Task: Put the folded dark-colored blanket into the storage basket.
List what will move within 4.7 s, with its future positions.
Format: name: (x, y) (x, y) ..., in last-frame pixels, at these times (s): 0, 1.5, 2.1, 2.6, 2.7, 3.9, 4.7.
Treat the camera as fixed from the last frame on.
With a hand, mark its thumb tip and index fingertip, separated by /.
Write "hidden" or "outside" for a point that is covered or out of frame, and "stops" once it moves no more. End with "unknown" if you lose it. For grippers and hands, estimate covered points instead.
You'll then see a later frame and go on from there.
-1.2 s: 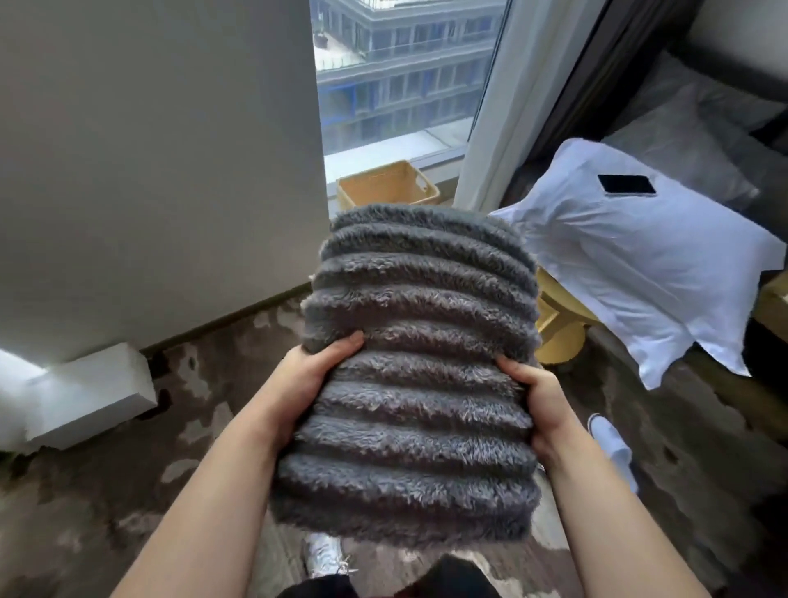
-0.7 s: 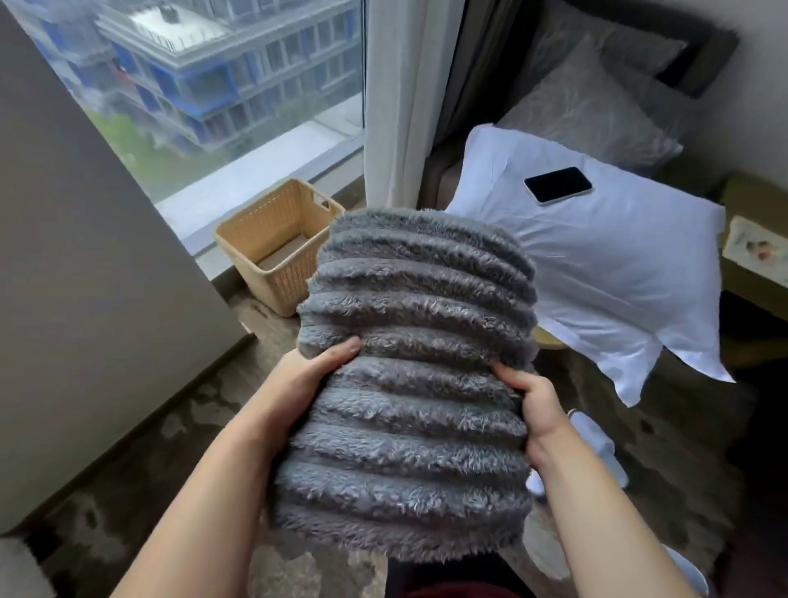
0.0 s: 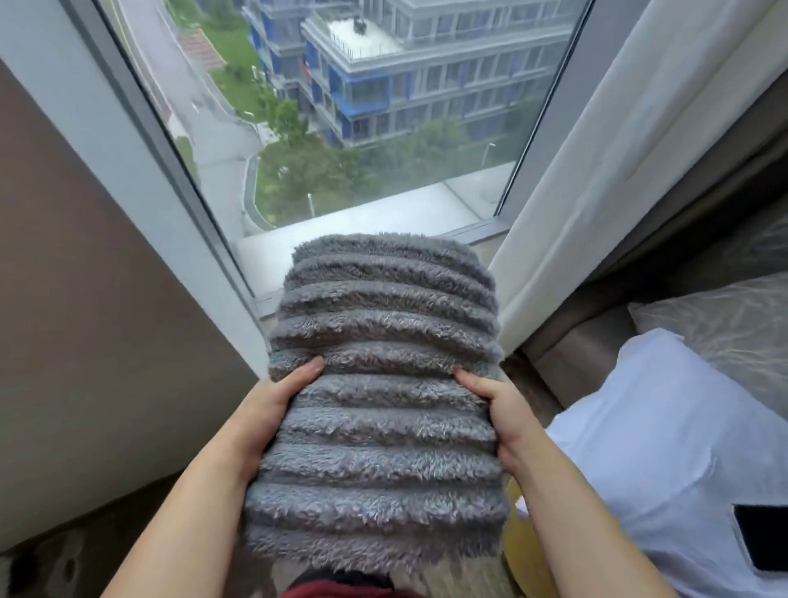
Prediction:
folded gray ribbed fleece blanket: (382, 392) (376, 267) (385, 305) (371, 320) (370, 323) (366, 340) (363, 349)
left hand: (327, 364)/(338, 363) (357, 284)/(356, 312) (389, 318)/(389, 329) (368, 333)/(369, 350) (368, 335)/(367, 349) (363, 355)/(355, 371) (346, 359)/(336, 376)
right hand: (449, 376)/(433, 377) (367, 231)/(366, 254) (368, 285)/(366, 298) (361, 302)/(357, 298) (361, 304)/(356, 302) (350, 322)/(337, 318) (344, 350)/(328, 350)

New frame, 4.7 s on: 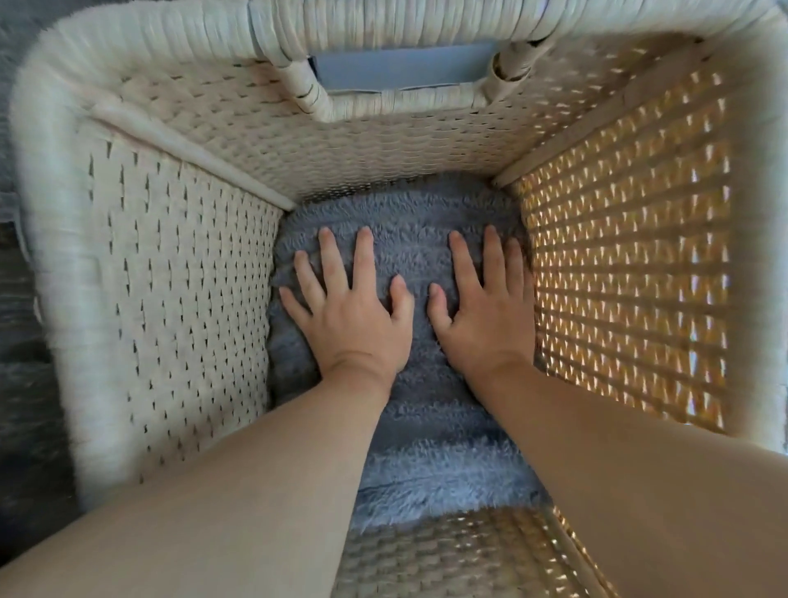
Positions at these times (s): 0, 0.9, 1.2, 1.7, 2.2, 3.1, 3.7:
folded gray ribbed fleece blanket: (412, 345) (408, 335) (406, 355) (408, 357) (403, 338) (412, 335) (409, 328)
left hand: (397, 280)/(362, 232) (393, 266)/(361, 228) (392, 311)/(356, 251) (417, 397)/(313, 392) (433, 391)/(371, 397) (407, 264)/(398, 218) (405, 257)/(401, 215)
right hand: (435, 283)/(458, 232) (428, 266)/(452, 223) (469, 317)/(509, 272) (416, 477)/(500, 390) (408, 443)/(478, 366) (455, 376)/(482, 354) (456, 372)/(488, 346)

